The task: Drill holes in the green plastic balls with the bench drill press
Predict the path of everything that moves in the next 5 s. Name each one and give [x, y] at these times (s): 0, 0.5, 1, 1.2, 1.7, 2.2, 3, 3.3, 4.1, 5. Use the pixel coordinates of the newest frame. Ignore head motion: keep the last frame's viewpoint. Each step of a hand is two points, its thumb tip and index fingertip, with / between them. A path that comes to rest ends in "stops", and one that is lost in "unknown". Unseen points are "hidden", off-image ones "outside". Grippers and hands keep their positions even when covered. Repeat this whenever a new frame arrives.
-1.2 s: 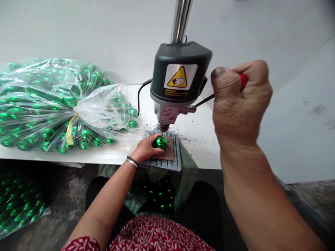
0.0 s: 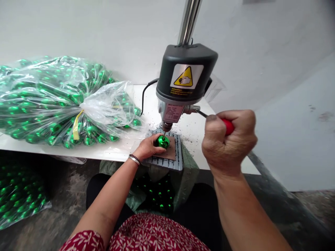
drill press lever with red knob: [227, 127] [217, 138] [242, 77] [243, 77] [244, 79] [244, 77] [240, 77] [240, 77] [238, 101] [224, 127]
shiny green plastic ball: [163, 142] [163, 143] [159, 163] [147, 155] [147, 155] hidden hidden hidden hidden hidden
shiny green plastic ball: hidden hidden hidden hidden hidden [132, 136] [155, 143] [158, 140] [162, 142] [163, 142]
left hand: [165, 151]/[165, 135] [165, 151]/[164, 135] [157, 166]/[161, 147] [139, 136]/[142, 134] [140, 131]/[135, 125] [137, 142]/[130, 129] [159, 146]/[156, 136] [161, 145]/[159, 135] [165, 150]/[164, 136] [165, 150]/[164, 137]
right hand: [212, 117]/[214, 123] [208, 124]/[209, 129] [221, 72]/[227, 83] [220, 72]/[227, 82] [224, 70]/[229, 82] [221, 72]/[229, 83] [218, 70]/[231, 80] [218, 70]/[231, 81] [218, 92]/[224, 100] [212, 118]/[214, 125]

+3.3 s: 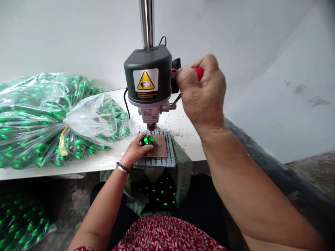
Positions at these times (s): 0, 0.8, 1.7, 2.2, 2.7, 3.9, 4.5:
drill press lever with red knob: [197, 74] [200, 97] [194, 122] [188, 137] [199, 77] stops
shiny green plastic ball: [148, 142] [153, 143] [154, 142] [154, 143] [155, 156] hidden hidden
shiny green plastic ball: hidden hidden hidden hidden hidden [121, 136] [131, 155]
left hand: [152, 146]/[149, 136] [156, 150]/[154, 137] [157, 150]/[154, 137] [157, 150]/[154, 138] [154, 166]/[155, 146] [124, 141]/[120, 136] [131, 156]/[132, 149]
right hand: [179, 70]/[191, 78] [181, 90]/[189, 97] [182, 115]/[186, 121] [178, 127]/[182, 129] [181, 75]/[187, 80] stops

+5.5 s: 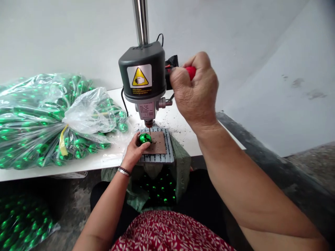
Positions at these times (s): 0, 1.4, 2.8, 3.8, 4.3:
drill press lever with red knob: [189, 73] [191, 68] [184, 130] [181, 63] [181, 63]
shiny green plastic ball: [145, 139] [152, 140] [152, 138] [135, 160] hidden
left hand: [148, 142]/[143, 134] [155, 145]/[149, 134] [150, 143]/[152, 140] [115, 184]/[117, 180] [136, 193]/[138, 187]
right hand: [176, 70]/[184, 76] [173, 65]/[184, 71] [174, 121]/[178, 121] unknown

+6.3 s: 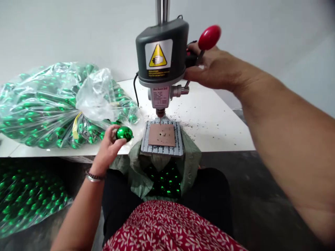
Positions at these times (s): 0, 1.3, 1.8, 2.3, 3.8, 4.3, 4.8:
drill press lever with red knob: [209, 38] [209, 38] [209, 38] [209, 38] [209, 38] [207, 38] [208, 45]
shiny green plastic ball: [124, 134] [157, 130] [161, 132] [161, 131] [161, 130] [162, 132] [163, 133]
left hand: [126, 138]/[122, 125] [161, 135]/[157, 126] [164, 138]/[159, 126] [165, 138]/[160, 127] [164, 135]/[161, 124] [166, 137]/[161, 126] [166, 138]/[161, 127]

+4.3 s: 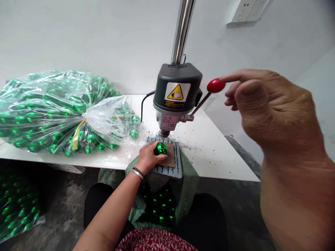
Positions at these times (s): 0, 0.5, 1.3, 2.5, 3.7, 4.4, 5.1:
drill press lever with red knob: [216, 86] [214, 88] [209, 98] [212, 140] [226, 97] stops
shiny green plastic ball: [134, 133] [134, 133] [134, 133] [134, 133] [134, 133] [137, 144] [141, 161]
left hand: [165, 156]/[161, 144] [165, 157]/[161, 144] [166, 157]/[162, 145] [166, 156]/[162, 145] [127, 138]/[131, 136] unknown
right hand: [247, 81]/[219, 82] [251, 49]/[225, 79] [210, 85]/[210, 100] [201, 126]/[201, 136] [209, 90]/[211, 100] stops

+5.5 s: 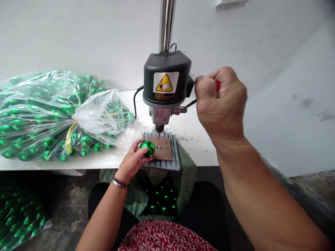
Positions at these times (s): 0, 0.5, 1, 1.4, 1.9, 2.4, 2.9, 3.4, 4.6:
drill press lever with red knob: [216, 86] [216, 86] [217, 87] [216, 90] [215, 106] [212, 118] [207, 131] [216, 90] [216, 84]
shiny green plastic ball: [147, 149] [153, 142] [156, 142] [158, 144] [158, 144] [159, 145] [159, 145] [157, 145] hidden
left hand: [147, 146]/[144, 139] [156, 145]/[152, 135] [159, 147]/[155, 135] [160, 150]/[159, 137] [160, 151]/[157, 137] [161, 152]/[159, 139] [162, 152]/[159, 138] [161, 152]/[158, 139] [97, 144]/[90, 137]
right hand: [199, 77]/[203, 90] [196, 76]/[206, 89] [197, 76]/[206, 90] [198, 80]/[204, 93] [197, 96]/[200, 104] [196, 107]/[200, 114] [194, 120]/[197, 124] [199, 87]/[202, 98] [196, 77]/[201, 87]

